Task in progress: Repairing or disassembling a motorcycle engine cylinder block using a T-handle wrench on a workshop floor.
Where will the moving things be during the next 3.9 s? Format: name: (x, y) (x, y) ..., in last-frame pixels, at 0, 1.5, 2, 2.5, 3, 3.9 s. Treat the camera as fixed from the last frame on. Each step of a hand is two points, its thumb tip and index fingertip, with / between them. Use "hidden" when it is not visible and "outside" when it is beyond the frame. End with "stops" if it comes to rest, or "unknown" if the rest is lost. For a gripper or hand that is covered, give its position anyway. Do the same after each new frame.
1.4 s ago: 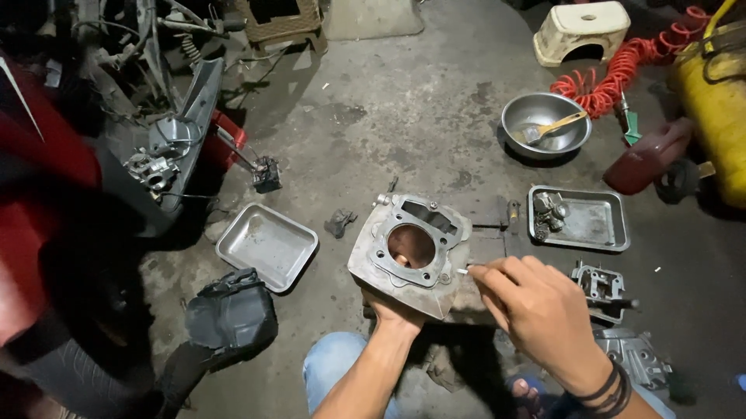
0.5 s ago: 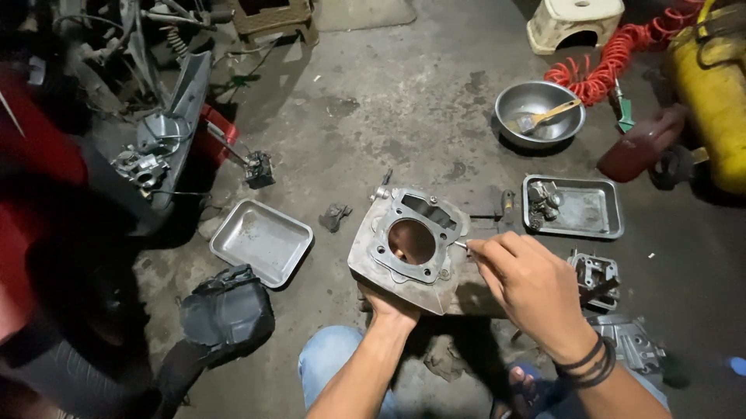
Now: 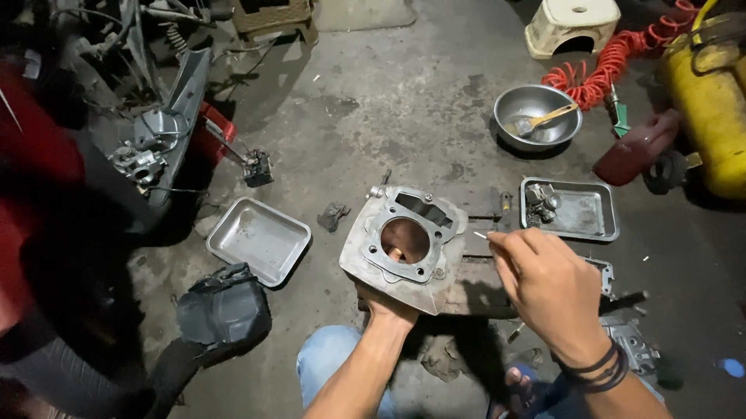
T-handle wrench: (481, 236) (452, 269) (445, 274) (447, 270) (440, 287) (439, 280)
left hand: (348, 262)/(365, 257) (342, 271)/(358, 265) (342, 272)/(357, 266) (343, 270)/(358, 265) (349, 263)/(366, 257) (365, 249)/(383, 242)
right hand: (498, 249)/(498, 237) (475, 290)/(463, 272) (466, 295)/(455, 277) (469, 294)/(459, 276) (465, 296)/(457, 280) (459, 297)/(449, 280)

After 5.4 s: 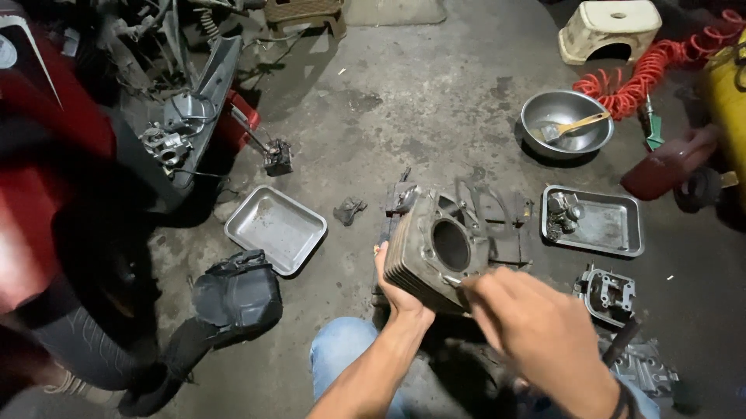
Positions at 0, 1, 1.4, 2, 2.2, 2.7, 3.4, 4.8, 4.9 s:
finned metal engine cylinder block: (434, 250) (444, 279) (435, 273) (453, 282) (456, 285) stops
T-handle wrench: (455, 282) (576, 273) (659, 270) (646, 327) (653, 308) (653, 296) (644, 282) (656, 298) (655, 292)
left hand: (384, 245)/(410, 237) (393, 257)/(415, 237) (382, 254)/(404, 235) (403, 259)/(431, 245) (406, 260)/(435, 247) (408, 262)/(435, 245) (412, 266)/(436, 247) stops
right hand: (479, 296)/(476, 281) (593, 254)/(589, 231) (683, 248)/(702, 234) (548, 275)/(522, 269) (543, 269)/(522, 272) (532, 265)/(516, 268) (535, 268)/(517, 278) (535, 266)/(519, 270) (536, 266)/(520, 271)

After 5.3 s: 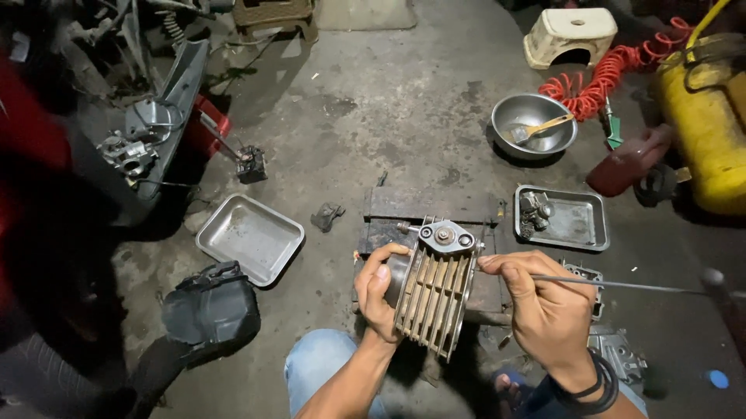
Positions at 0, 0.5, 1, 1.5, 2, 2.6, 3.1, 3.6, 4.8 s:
T-handle wrench: (612, 285) (613, 284) (604, 307) (620, 315) (611, 307) (604, 309) (608, 304) (598, 307) (612, 287)
right hand: (505, 263)/(488, 267) (504, 262)/(488, 262) (498, 260)/(487, 259) (520, 258)/(506, 254) (506, 261)/(496, 258) (499, 262)/(489, 257) (501, 260)/(490, 258) (497, 261)/(489, 257) (499, 272)/(483, 272)

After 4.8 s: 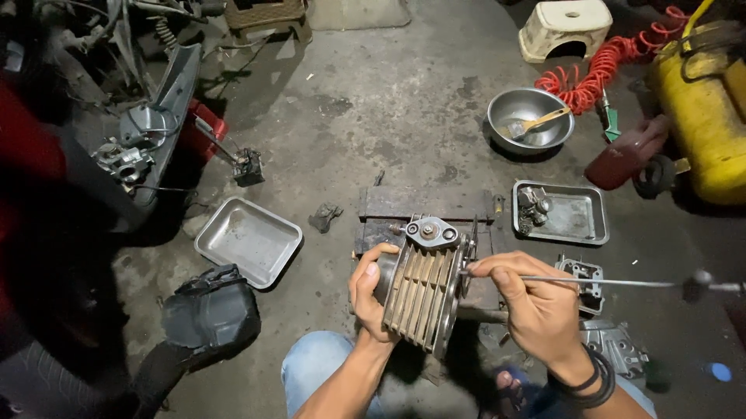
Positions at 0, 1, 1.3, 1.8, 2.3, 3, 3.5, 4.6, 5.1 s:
finned metal engine cylinder block: (423, 287) (420, 286) (430, 290) (430, 290) (440, 285) (451, 296) stops
T-handle wrench: (606, 282) (612, 295) (610, 293) (607, 272) (642, 283) (579, 303) (572, 314) (567, 289) (556, 314)
left hand: (372, 272)/(396, 251) (369, 273)/(393, 249) (379, 278)/(402, 253) (382, 278)/(401, 254) (394, 279)/(407, 253) (417, 288)/(423, 262) (422, 290)/(425, 264) stops
right hand: (493, 269)/(477, 270) (507, 263)/(492, 267) (501, 261)/(488, 263) (496, 264)/(483, 270) (540, 256)/(543, 246) (469, 291)/(478, 295) (462, 304)/(470, 309) (469, 288)/(477, 294) (463, 294)/(473, 302)

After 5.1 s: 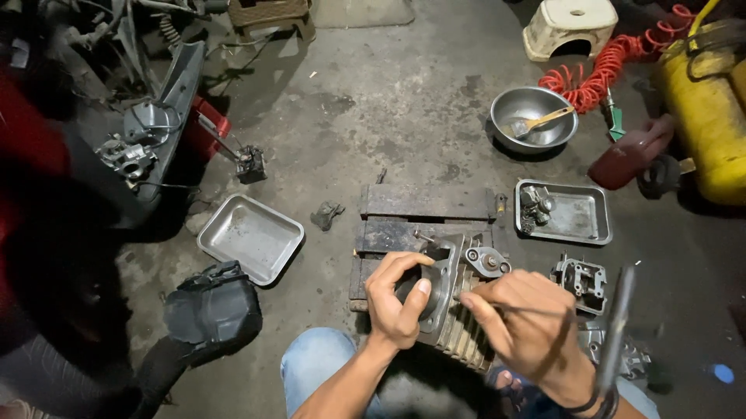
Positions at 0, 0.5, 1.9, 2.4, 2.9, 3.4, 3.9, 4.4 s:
finned metal engine cylinder block: (458, 298) (448, 296) (448, 306) (447, 310) stops
T-handle wrench: (559, 313) (618, 318) (575, 298) (557, 302) (550, 298) (534, 280) (548, 269) (540, 281)
left hand: (425, 291)/(430, 264) (405, 284)/(418, 260) (417, 280)/(424, 265) (418, 284)/(425, 265) (418, 285)/(428, 266) (425, 287)/(433, 270) (422, 285)/(432, 269) (418, 280)/(433, 269)
right hand: (465, 293)/(476, 301) (499, 291)/(501, 302) (484, 275)/(483, 277) (468, 272)/(470, 275) (469, 271)/(471, 277) stops

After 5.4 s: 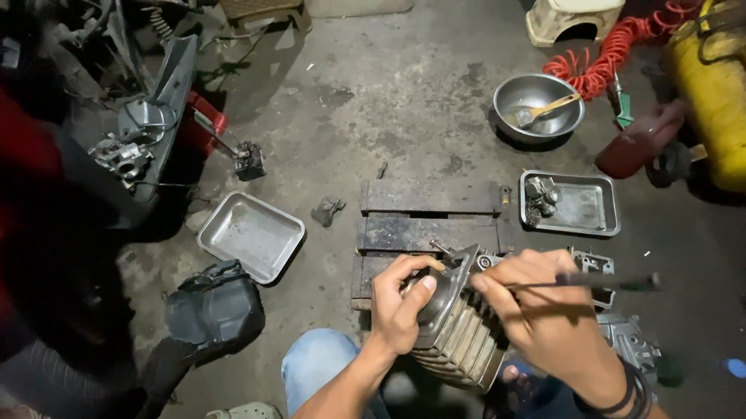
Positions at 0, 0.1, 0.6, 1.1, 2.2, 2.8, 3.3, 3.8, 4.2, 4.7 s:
finned metal engine cylinder block: (458, 318) (459, 315) (463, 320) (452, 301) (440, 295) stops
T-handle wrench: (565, 282) (557, 276) (548, 278) (682, 260) (547, 345) (546, 346) (549, 338) (552, 330) (556, 329) (548, 322)
left hand: (429, 287)/(442, 267) (429, 286)/(442, 267) (438, 289)/(446, 269) (410, 276)/(424, 259) (400, 275)/(409, 254) (403, 274)/(412, 254) (409, 274)/(417, 255) (410, 275)/(418, 257) (409, 272)/(418, 255) (405, 264)/(420, 253)
right hand: (487, 285)/(472, 278) (485, 279)/(473, 274) (497, 282)/(479, 277) (622, 232)/(595, 242) (472, 285)/(473, 282) (475, 285)/(475, 285) (484, 279)/(483, 284) (480, 280)/(484, 283) (480, 278)/(481, 280) (473, 271)/(477, 274)

